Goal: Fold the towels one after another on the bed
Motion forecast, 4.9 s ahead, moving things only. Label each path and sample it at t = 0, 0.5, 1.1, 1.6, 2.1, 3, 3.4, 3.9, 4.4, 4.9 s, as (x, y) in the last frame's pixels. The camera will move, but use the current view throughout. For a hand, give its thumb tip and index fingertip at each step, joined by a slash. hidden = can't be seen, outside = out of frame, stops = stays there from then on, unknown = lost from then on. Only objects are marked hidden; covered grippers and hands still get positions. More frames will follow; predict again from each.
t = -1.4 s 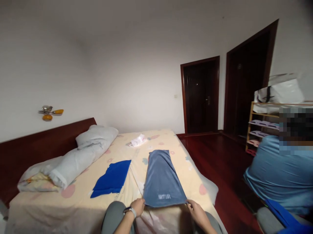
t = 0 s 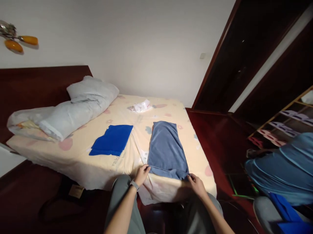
left hand: (149, 165)/(150, 166) (149, 162)/(149, 166) (146, 168)/(147, 164) (145, 168)/(148, 166) (146, 172)/(150, 168) (146, 162)/(147, 159) (147, 167)/(147, 165) (146, 164)/(146, 168) (146, 165)/(146, 165) (146, 172)/(152, 168)
right hand: (187, 173)/(186, 175) (188, 171)/(187, 174) (187, 175)/(186, 176) (189, 174)/(190, 173) (189, 183)/(184, 174) (188, 167)/(187, 170) (188, 173)/(187, 177) (187, 171)/(187, 172) (190, 172)/(190, 176) (192, 175)/(190, 169)

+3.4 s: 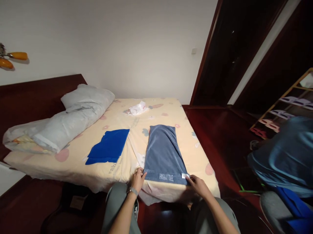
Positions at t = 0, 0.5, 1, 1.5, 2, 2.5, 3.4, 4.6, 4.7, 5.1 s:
left hand: (145, 174)/(144, 172) (144, 171)/(144, 175) (144, 172)/(144, 171) (143, 180)/(149, 174) (145, 168)/(146, 165) (146, 163)/(145, 167) (144, 177)/(150, 171) (147, 160)/(145, 161) (147, 164)/(145, 164) (146, 173)/(151, 167)
right hand: (187, 177)/(187, 180) (186, 174)/(187, 175) (190, 175)/(191, 179) (192, 178)/(190, 172) (188, 172)/(187, 172) (185, 165)/(187, 167) (190, 184)/(184, 176) (187, 164)/(188, 167) (187, 168)/(190, 170) (190, 181)/(186, 173)

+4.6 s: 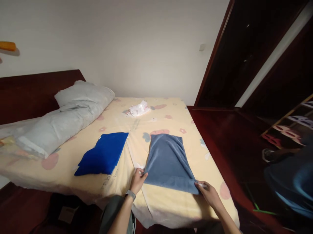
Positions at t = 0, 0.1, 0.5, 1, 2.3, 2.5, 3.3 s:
gray-blue towel: (169, 162) (170, 169) (170, 171) (170, 161) (171, 169) (171, 168) (171, 160)
left hand: (148, 174)/(144, 176) (147, 179)/(144, 179) (145, 194)/(152, 185) (148, 169)/(147, 172) (148, 177)/(150, 177) (148, 187)/(154, 179) (150, 164)/(148, 168)
right hand: (196, 183)/(197, 186) (198, 189)/(200, 191) (201, 207)/(195, 195) (195, 177)/(195, 177) (195, 183)/(196, 180) (196, 193)/(192, 185) (192, 169)/(193, 172)

